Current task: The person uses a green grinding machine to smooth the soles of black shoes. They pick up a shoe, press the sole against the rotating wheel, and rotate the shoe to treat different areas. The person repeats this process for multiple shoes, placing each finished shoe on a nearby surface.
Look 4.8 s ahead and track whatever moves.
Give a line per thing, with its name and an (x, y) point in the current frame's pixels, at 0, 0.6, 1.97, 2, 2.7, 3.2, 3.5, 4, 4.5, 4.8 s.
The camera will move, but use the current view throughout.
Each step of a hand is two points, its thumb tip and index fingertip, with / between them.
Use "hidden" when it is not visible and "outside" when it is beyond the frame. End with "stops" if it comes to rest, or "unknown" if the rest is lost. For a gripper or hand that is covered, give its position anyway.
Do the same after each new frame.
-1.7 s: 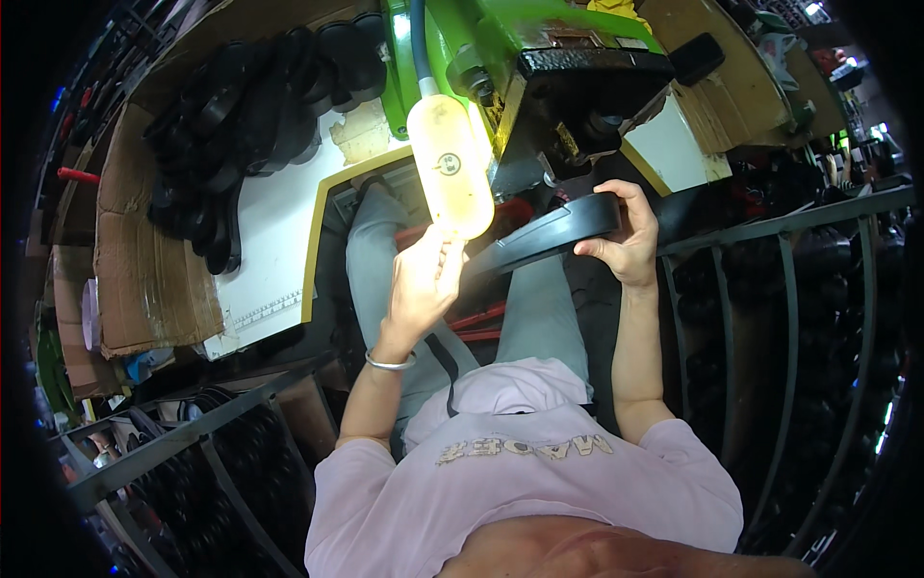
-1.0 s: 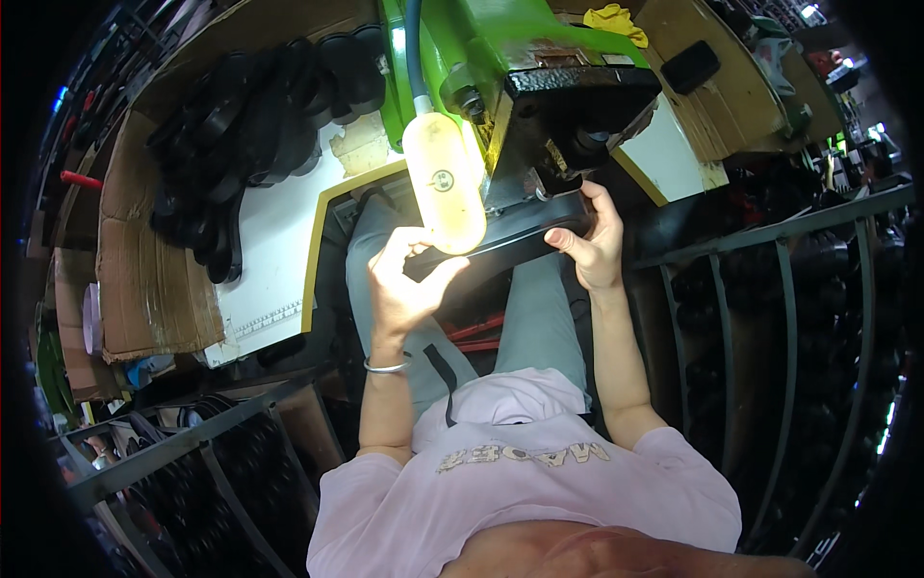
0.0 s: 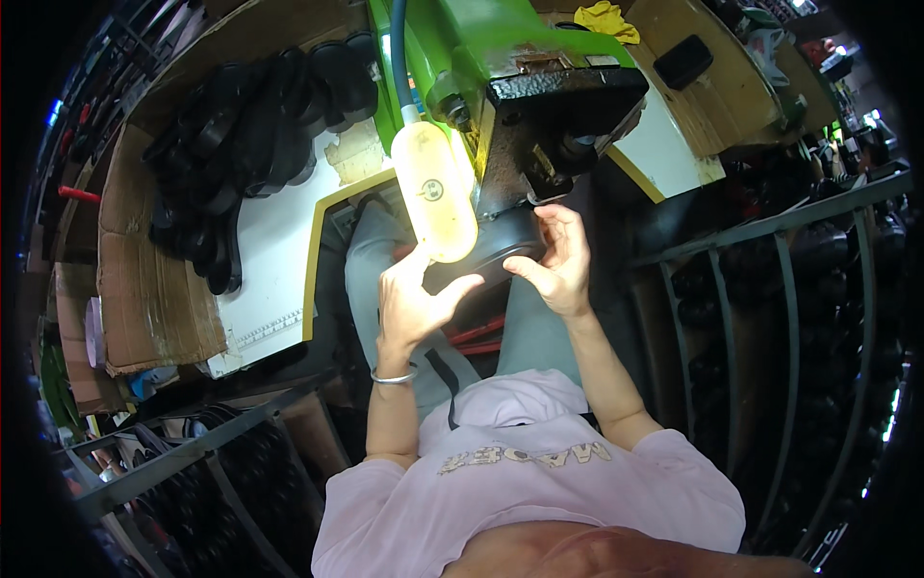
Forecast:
black shoe sole: (487, 253) (479, 279) (516, 48) (516, 41) hidden hidden hidden hidden hidden hidden
black shoe sole: (344, 82) (344, 82) (344, 82) (344, 82) (376, 278) (522, 273) (514, 284) (556, 245) (538, 243) (551, 227)
left hand: (479, 279)/(451, 252) (434, 277)/(442, 270) (360, 126)/(354, 99) (360, 131)/(358, 110) (354, 334)/(350, 313) (521, 281)/(507, 252) (521, 270)/(509, 242) (520, 275)/(500, 245) (483, 296)/(455, 255) (503, 268)/(481, 242)
right hand: (505, 265)/(536, 212) (477, 301)/(503, 237) (518, 87)/(530, 58) (515, 88)/(527, 56) (502, 258)/(508, 198) (533, 326)/(525, 302) (500, 361)/(489, 336) (624, 243)/(629, 222) (608, 223)/(621, 195) (622, 191)/(631, 163)

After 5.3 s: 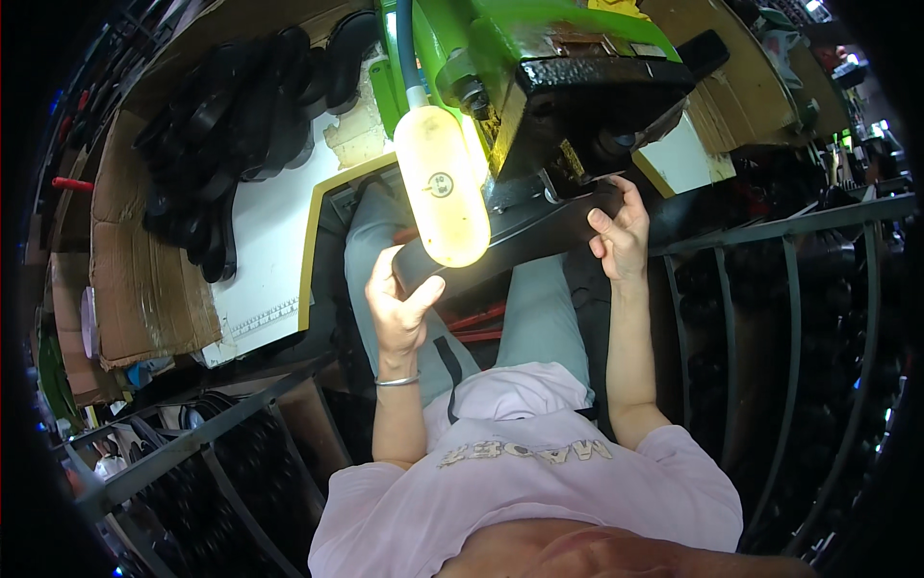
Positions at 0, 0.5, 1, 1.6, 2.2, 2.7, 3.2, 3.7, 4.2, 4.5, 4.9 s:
black shoe sole: (508, 238) (477, 259) (492, 248) (521, 241) (491, 256) (483, 273) (493, 270) (506, 252) (553, 261) (577, 245) (539, 231)
left hand: (442, 276)/(414, 243) (401, 301)/(382, 272) (414, 282)/(395, 260) (495, 249)/(482, 233) (456, 258)/(446, 248) (466, 274)/(457, 275) (483, 243)/(475, 234) (510, 240)/(496, 236) (511, 260)/(503, 247) (530, 253)/(517, 233) (471, 264)/(454, 233)
right hand: (589, 211)/(603, 180) (554, 232)/(569, 195) (568, 224)/(582, 188) (576, 222)/(588, 192) (530, 239)/(551, 211) (506, 247)/(526, 222) (530, 239)/(544, 222) (510, 273)/(522, 231) (601, 297)/(606, 273) (647, 239)/(651, 215) (618, 188)/(624, 149)

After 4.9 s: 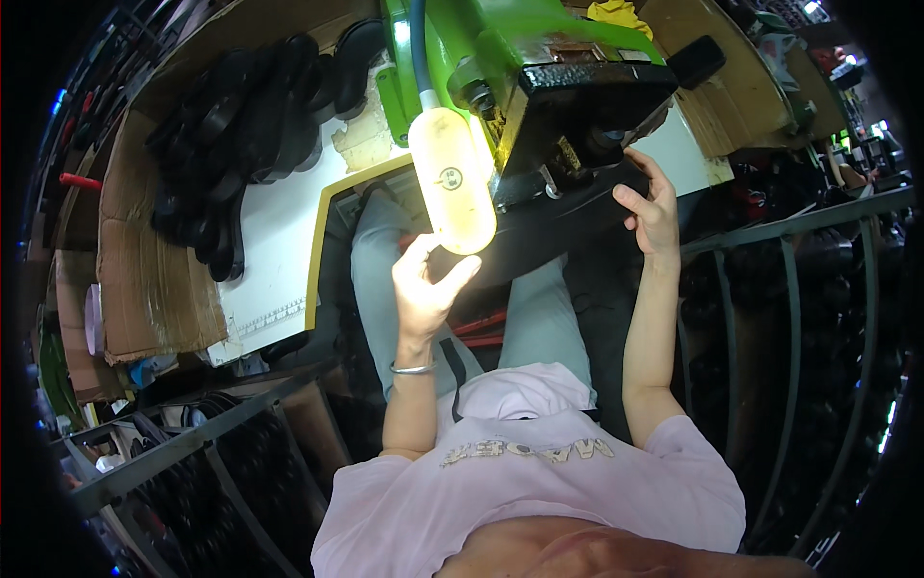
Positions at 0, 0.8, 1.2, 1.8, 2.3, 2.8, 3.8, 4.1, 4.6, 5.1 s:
black shoe sole: (541, 228) (552, 223) (549, 227) (516, 242) (539, 218) (491, 253) (469, 275) (475, 287) (675, 117) (588, 57)
left hand: (476, 263)/(460, 234) (488, 252)/(479, 237) (491, 258)/(476, 236) (449, 262)/(434, 260) (513, 240)/(480, 222) (446, 262)/(418, 247) (428, 297)/(406, 293) (464, 324)/(446, 324) (475, 312)/(460, 294) (355, 116)/(356, 116)
right hand: (617, 189)/(623, 152) (627, 173)/(632, 136) (619, 194)/(634, 142) (578, 207)/(590, 150) (600, 200)/(617, 152) (542, 236)/(566, 188) (504, 261)/(537, 200) (474, 281)/(520, 219) (691, 183)/(717, 155) (627, 129)/(610, 94)

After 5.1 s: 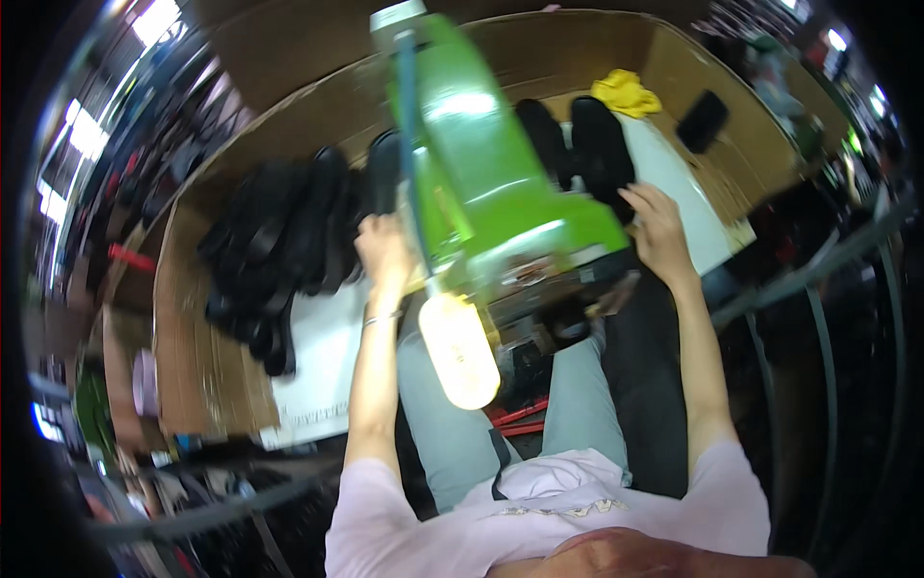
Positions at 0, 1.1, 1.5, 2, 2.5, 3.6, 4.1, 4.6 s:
black shoe sole: (383, 179) (447, 424) (561, 378) (581, 366) (579, 340) (592, 314) (569, 331) (591, 332)
left hand: (399, 230)/(400, 228) (472, 436)/(433, 422) (570, 388)/(558, 373) (555, 379)/(539, 347) (531, 384)/(502, 346) (549, 365)/(536, 341) (512, 384)/(494, 357) (479, 351)/(489, 348)
right hand: (647, 224)/(627, 192) (549, 427)/(554, 338) (548, 435)/(545, 415) (638, 386)/(646, 362) (652, 290)/(656, 266) (662, 244)/(666, 218) (636, 268)/(644, 240) (672, 293)/(687, 261)

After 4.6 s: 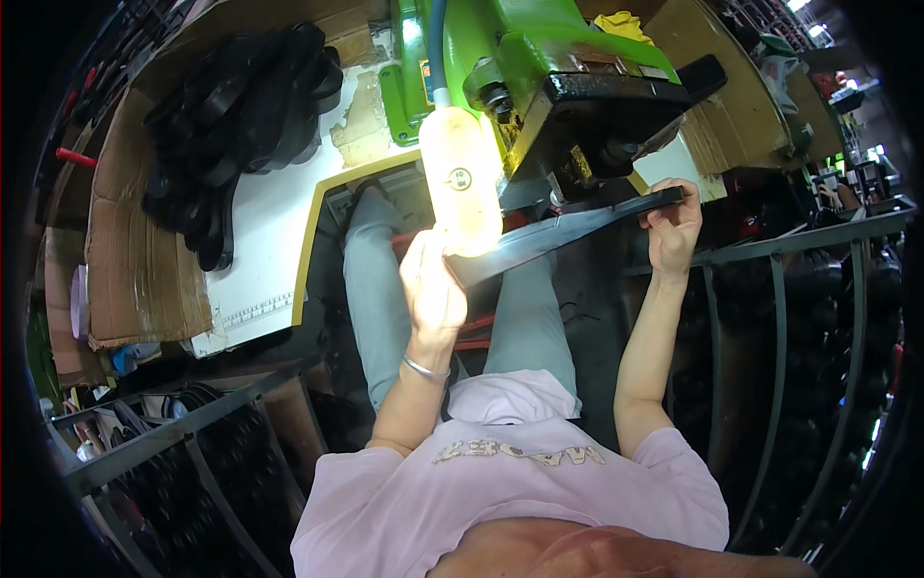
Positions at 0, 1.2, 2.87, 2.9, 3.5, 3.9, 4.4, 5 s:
black shoe sole: (563, 231) (520, 243) (473, 265) (480, 262) (470, 268) (465, 268) (467, 267) (482, 268)
left hand: (436, 240)/(447, 237) (454, 272)/(423, 233) (416, 303)/(393, 278) (436, 295)/(411, 270) (477, 250)/(449, 243) (451, 275)/(427, 267) (482, 246)/(462, 239) (500, 254)/(486, 250)
right hand: (650, 208)/(668, 182) (607, 192)/(616, 171) (530, 240)/(543, 220) (537, 237)/(550, 219) (533, 224)/(542, 209) (503, 248)/(516, 228) (524, 238)/(532, 221) (509, 250)/(523, 226)

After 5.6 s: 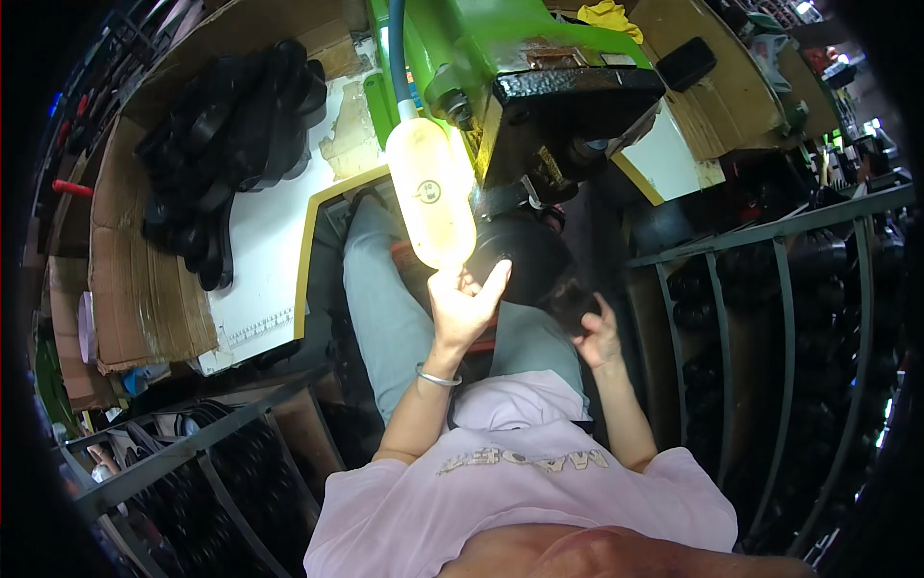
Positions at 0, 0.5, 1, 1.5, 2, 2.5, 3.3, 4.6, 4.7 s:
black shoe sole: (537, 275) (504, 260) (523, 275) (534, 274) (564, 230) (532, 235) (539, 228) (490, 258) (483, 263)
left hand: (501, 269)/(490, 249) (448, 275)/(434, 252) (519, 247)/(512, 243) (481, 261)/(473, 248) (485, 245)/(477, 244) (462, 264)/(455, 241) (502, 241)/(479, 225) (450, 266)/(426, 259) (439, 270)/(416, 264)
right hand: (582, 317)/(587, 292) (583, 262)/(589, 230) (520, 340)/(514, 317) (592, 307)/(594, 283) (644, 215)/(648, 185) (615, 209)/(620, 171) (610, 207)/(624, 157) (547, 235)/(561, 181) (536, 243)/(554, 187)

